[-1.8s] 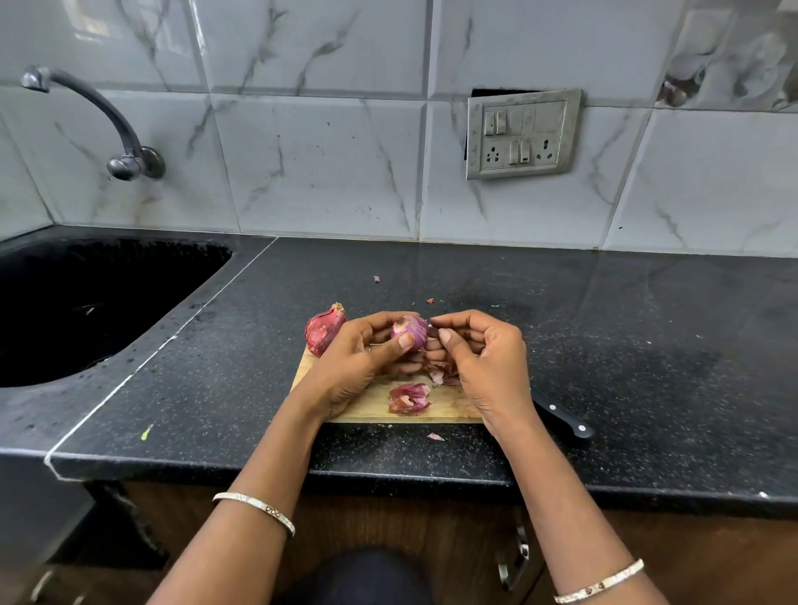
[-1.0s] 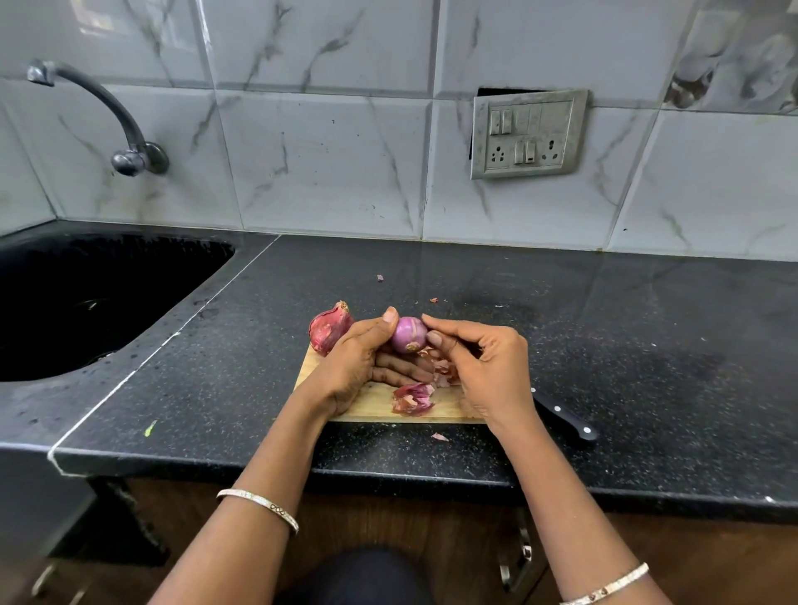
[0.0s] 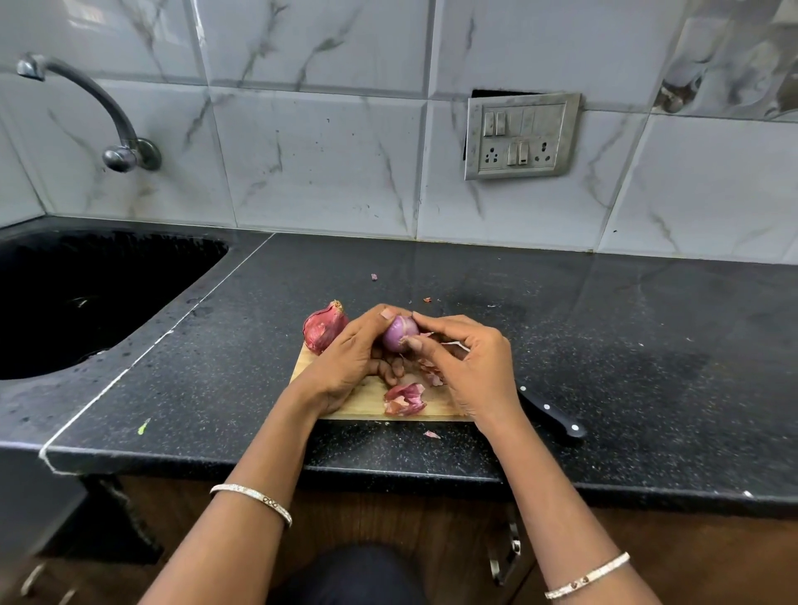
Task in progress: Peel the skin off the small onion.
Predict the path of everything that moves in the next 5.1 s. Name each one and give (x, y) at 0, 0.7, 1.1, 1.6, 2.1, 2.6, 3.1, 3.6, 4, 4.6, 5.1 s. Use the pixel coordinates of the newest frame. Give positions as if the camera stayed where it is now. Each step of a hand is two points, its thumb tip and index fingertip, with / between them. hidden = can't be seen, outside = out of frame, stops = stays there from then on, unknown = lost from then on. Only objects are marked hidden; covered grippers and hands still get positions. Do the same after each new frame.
small purple onion: (399, 333) (387, 332) (384, 334) (381, 327) (388, 313) stops
black-handled knife: (524, 394) (504, 365) (436, 315) (416, 342) (428, 340) (427, 355) (421, 355) (415, 338) (415, 340) (407, 349) (409, 354)
left hand: (394, 310)/(415, 327) (382, 297)/(405, 334) (380, 289)/(404, 338) (372, 292)/(408, 327) (372, 289)/(391, 319) (377, 299)/(392, 325) (379, 298)/(392, 321) (384, 301)/(393, 329) (389, 303)/(396, 321) (373, 305)/(382, 326) (373, 294)/(385, 321)
right hand: (414, 338)/(414, 318) (482, 365)/(490, 352) (432, 309)/(421, 259) (393, 329)/(394, 275) (400, 326)/(410, 277) (400, 335)/(414, 286) (399, 331)/(416, 286) (393, 312)/(415, 273) (394, 314)/(416, 273) (387, 320)/(408, 278) (392, 332)/(411, 287)

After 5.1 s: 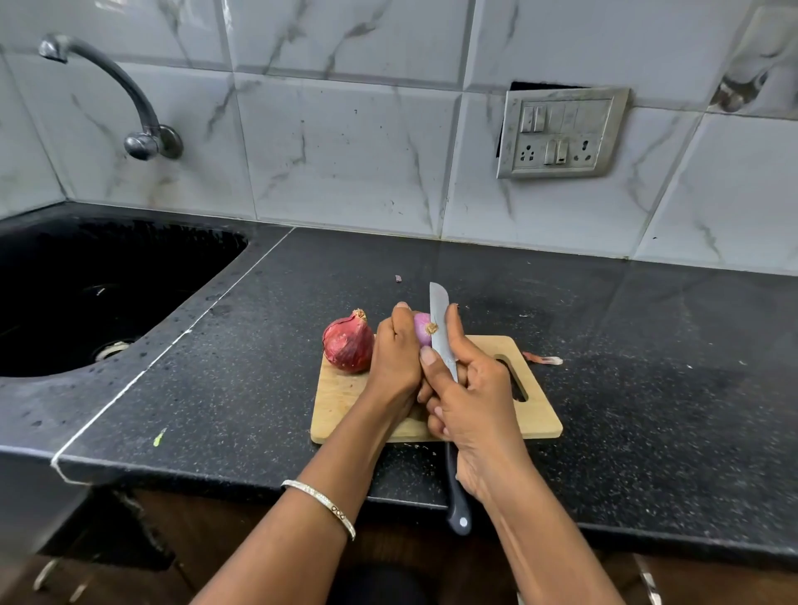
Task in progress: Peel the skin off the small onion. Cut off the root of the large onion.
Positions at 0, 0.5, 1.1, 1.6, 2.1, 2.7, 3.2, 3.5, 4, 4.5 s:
small purple onion: (421, 329) (421, 326) (423, 319) (434, 320) (433, 317) (383, 348) (354, 385) (346, 386) (352, 387) (357, 392)
black-handled knife: (453, 380) (452, 375) (447, 358) (464, 351) (518, 335) (543, 361) (477, 373) (442, 404) (519, 368) (553, 361)
piece of onion peel: (446, 425) (446, 425) (446, 425) (446, 425) (446, 425) (446, 425) (446, 425) (412, 437) (477, 395) (476, 389)
left hand: (405, 303)/(417, 334) (403, 304)/(426, 346) (410, 293)/(441, 325) (422, 286)/(458, 314) (413, 287)/(447, 306) (408, 361)/(389, 330) (369, 407)/(353, 351) (353, 410)/(357, 370) (370, 391)/(347, 338) (385, 345)/(330, 311)
right hand: (426, 347)/(448, 299) (423, 341)/(447, 297) (425, 325)/(447, 289) (455, 301)/(448, 298) (495, 309)/(499, 306) (536, 358)/(517, 345) (467, 358)/(447, 363) (421, 365)/(399, 375) (506, 336)/(480, 338) (543, 340)/(526, 353)

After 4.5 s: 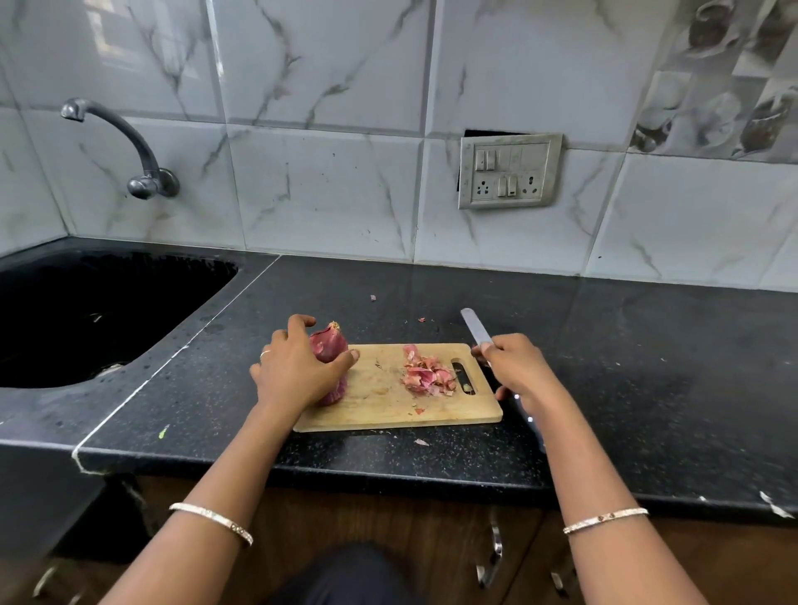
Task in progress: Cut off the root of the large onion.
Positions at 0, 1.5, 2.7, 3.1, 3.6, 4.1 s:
small purple onion: (333, 392) (328, 351) (322, 349) stops
large red onion: (328, 344) (294, 301) (392, 368) stops
black-handled knife: (497, 361) (351, 340) (463, 378) (469, 390) (438, 409) (424, 387)
left hand: (356, 350)/(310, 324) (322, 313)/(288, 284) (417, 382)/(397, 329) (410, 390)/(385, 326) (411, 398)/(384, 344) (413, 396)/(392, 345)
right hand: (489, 342)/(476, 355) (314, 359)/(341, 352) (449, 375)/(446, 363) (465, 396)/(455, 366) (431, 410)/(433, 377) (423, 395)/(418, 347)

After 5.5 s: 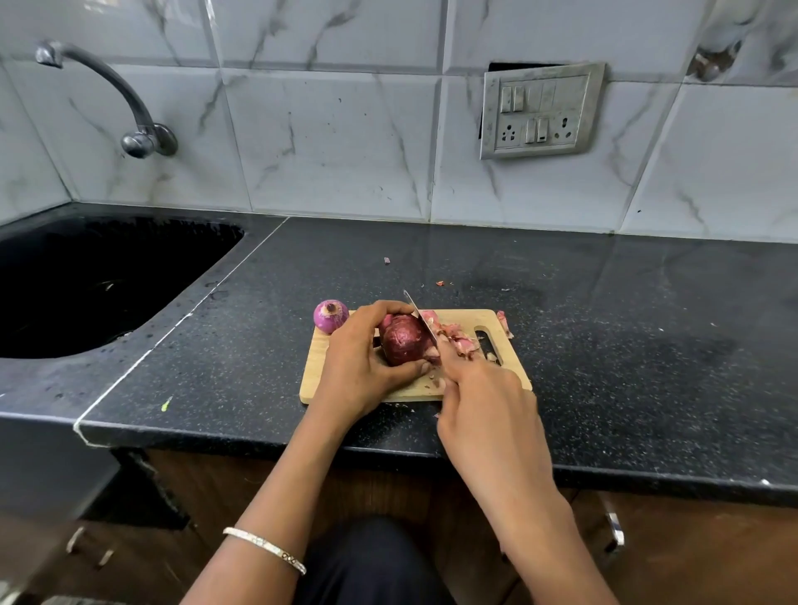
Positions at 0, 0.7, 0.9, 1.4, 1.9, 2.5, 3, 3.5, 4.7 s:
large red onion: (405, 341) (405, 341) (403, 339) (403, 340) (404, 341) (406, 340) (398, 331) (391, 330) (393, 343)
black-handled knife: (446, 359) (448, 361) (435, 338) (434, 339) (436, 342) (437, 344) (434, 342) (448, 359) (462, 307)
left hand: (429, 365)/(410, 310) (428, 367)/(410, 311) (426, 365)/(411, 312) (427, 367)/(413, 313) (430, 367)/(414, 312) (430, 369)/(410, 310) (424, 349)/(399, 295) (418, 351)/(392, 301) (429, 367)/(389, 317)
right hand: (449, 371)/(441, 316) (453, 373)/(443, 318) (434, 352)/(433, 296) (437, 351)/(429, 300) (438, 351)/(432, 300) (440, 359)/(434, 305) (436, 354)/(429, 302) (448, 360)/(442, 315) (440, 314)/(442, 322)

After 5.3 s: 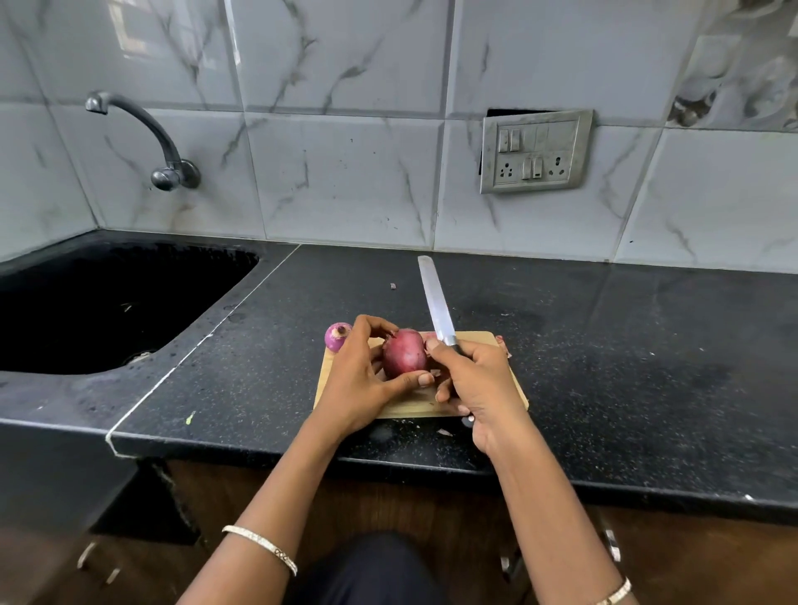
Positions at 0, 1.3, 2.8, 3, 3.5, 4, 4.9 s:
large red onion: (405, 354) (381, 341) (372, 344) (386, 350) (382, 350) stops
black-handled knife: (450, 341) (417, 358) (405, 401) (413, 382) (408, 375) (403, 378) (401, 381)
left hand: (432, 380)/(394, 335) (363, 307)/(398, 319) (353, 323)/(385, 325) (366, 323)/(399, 330) (364, 325)/(398, 332) (359, 323)/(394, 330) (357, 321)/(391, 328)
right hand: (431, 342)/(426, 356) (409, 345)/(410, 298) (402, 377)/(401, 332) (409, 357)/(410, 317) (404, 348)/(408, 311) (402, 353)/(406, 312) (401, 355)/(407, 314)

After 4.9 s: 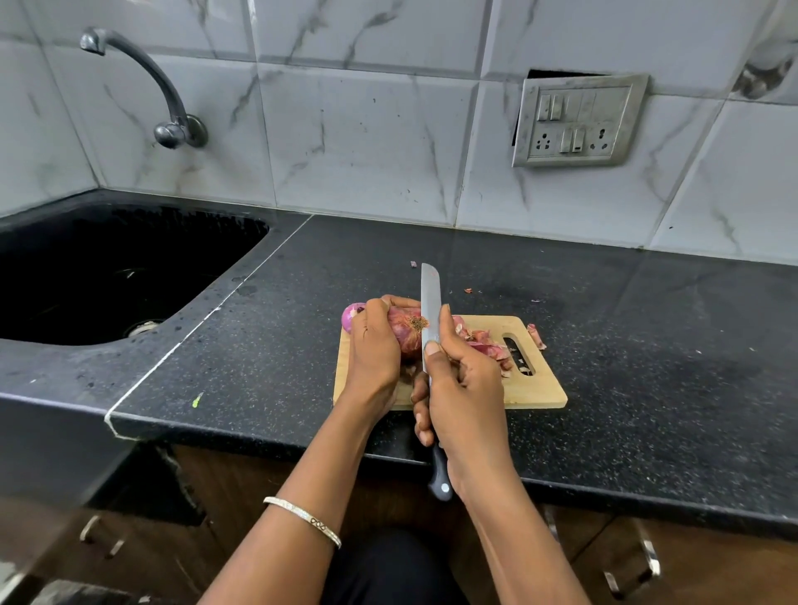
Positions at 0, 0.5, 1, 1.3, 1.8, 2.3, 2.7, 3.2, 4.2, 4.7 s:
large red onion: (405, 332) (410, 332) (413, 332) (417, 334) (417, 332) (419, 335) stops
black-handled knife: (433, 372) (434, 376) (434, 372) (448, 368) (454, 352) (434, 371) (433, 372) (438, 376) (437, 376) (439, 366)
left hand: (382, 302)/(418, 312) (389, 302)/(423, 308) (393, 303)/(427, 311) (391, 300)/(424, 310) (391, 299)/(424, 306) (393, 307)/(420, 313) (387, 307)/(411, 319) (393, 302)/(425, 312) stops
right hand: (433, 343)/(441, 297) (434, 348)/(439, 303) (436, 342)/(444, 298) (452, 340)/(461, 297) (443, 345)/(440, 312) (420, 380)/(430, 333) (420, 383)/(431, 336) (427, 375)/(431, 327) (429, 379)/(438, 321) (436, 374)/(442, 314)

